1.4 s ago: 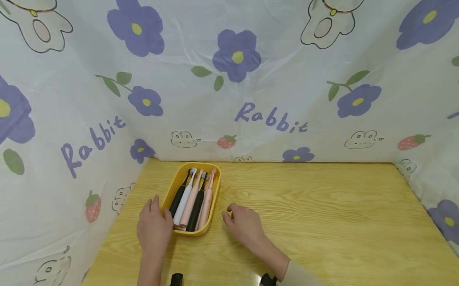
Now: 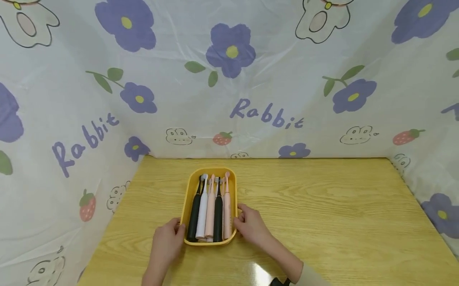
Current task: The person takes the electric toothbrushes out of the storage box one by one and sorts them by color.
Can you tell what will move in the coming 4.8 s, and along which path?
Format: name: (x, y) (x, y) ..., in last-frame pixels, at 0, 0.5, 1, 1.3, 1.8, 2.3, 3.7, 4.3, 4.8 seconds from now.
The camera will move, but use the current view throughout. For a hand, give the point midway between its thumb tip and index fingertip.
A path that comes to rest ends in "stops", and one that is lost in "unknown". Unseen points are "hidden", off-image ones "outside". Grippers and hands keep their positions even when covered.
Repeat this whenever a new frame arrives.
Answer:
yellow storage box: (209, 207) (236, 216) (250, 220) stops
black electric toothbrush: (219, 213) (244, 224) (257, 227) (257, 227) (257, 227) (258, 228) (274, 206) (300, 176) (289, 174)
pink electric toothbrush: (211, 209) (236, 218) (249, 222) stops
white electric toothbrush: (203, 209) (228, 218) (240, 222) stops
black electric toothbrush: (195, 211) (219, 220) (232, 223) stops
pink electric toothbrush: (227, 208) (253, 217) (266, 220) stops
left hand: (179, 220) (205, 232) (217, 236) (218, 222) (225, 221) stops
right hand: (230, 209) (257, 220) (270, 223) (272, 206) (246, 192) (244, 188) (264, 200) (289, 172) (280, 171)

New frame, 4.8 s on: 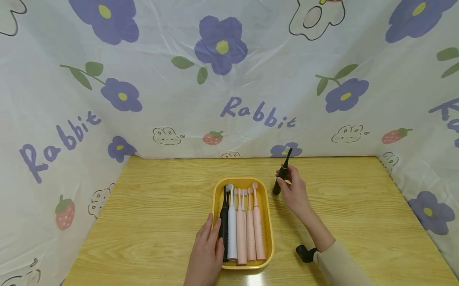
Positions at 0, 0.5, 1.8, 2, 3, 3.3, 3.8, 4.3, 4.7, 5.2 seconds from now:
pink electric toothbrush: (241, 230) (241, 230) (241, 230) (241, 230) (242, 229) (242, 229) (243, 227) (245, 225) (253, 217) (296, 195)
right hand: (272, 171) (272, 172) (269, 168) (259, 174) (234, 194) (232, 195) (226, 209) (233, 215) (241, 210) (281, 190)

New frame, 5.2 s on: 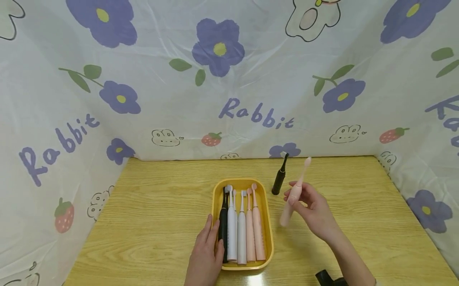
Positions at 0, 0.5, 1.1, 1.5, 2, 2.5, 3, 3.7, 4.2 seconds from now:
pink electric toothbrush: (295, 195) (324, 182) (327, 177) stops
right hand: (280, 191) (312, 177) (316, 173) (316, 172) (317, 172) (319, 172) (350, 165) (258, 180) (236, 189)

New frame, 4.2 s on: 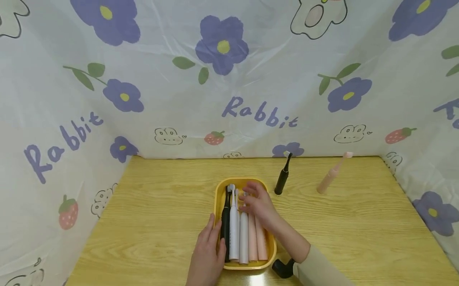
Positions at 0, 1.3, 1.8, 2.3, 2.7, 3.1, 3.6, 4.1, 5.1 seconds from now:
white electric toothbrush: (234, 226) (239, 226) (248, 220) (288, 205) (314, 206) (350, 203) (386, 194) (398, 200) (395, 200)
right hand: (238, 188) (228, 213) (238, 208) (277, 194) (303, 196) (338, 192) (372, 187) (386, 194) (382, 196)

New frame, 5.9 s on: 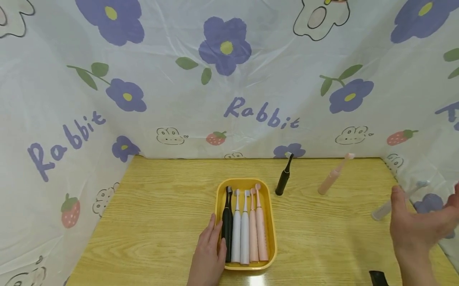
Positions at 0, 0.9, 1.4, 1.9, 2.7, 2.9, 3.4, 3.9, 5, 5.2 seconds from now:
black electric toothbrush: (227, 227) (227, 227) (227, 227) (227, 227) (229, 227) (233, 226) (245, 217) (294, 190) (294, 184) (292, 183)
right hand: (417, 182) (249, 202) (230, 206) (227, 198) (221, 213) (225, 214) (238, 204) (285, 187) (285, 182) (283, 181)

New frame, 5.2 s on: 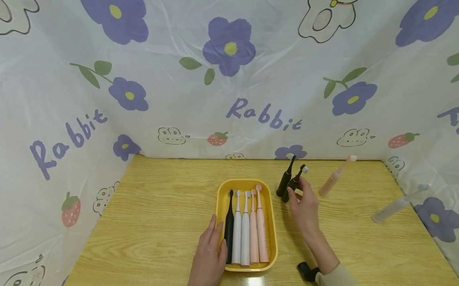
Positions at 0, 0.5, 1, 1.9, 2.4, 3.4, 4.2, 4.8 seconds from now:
pink electric toothbrush: (261, 226) (261, 226) (261, 226) (261, 226) (261, 226) (259, 226) (257, 228) (276, 214)
right hand: (285, 183) (283, 182) (288, 184) (253, 194) (246, 194) (245, 191) (243, 216) (265, 206)

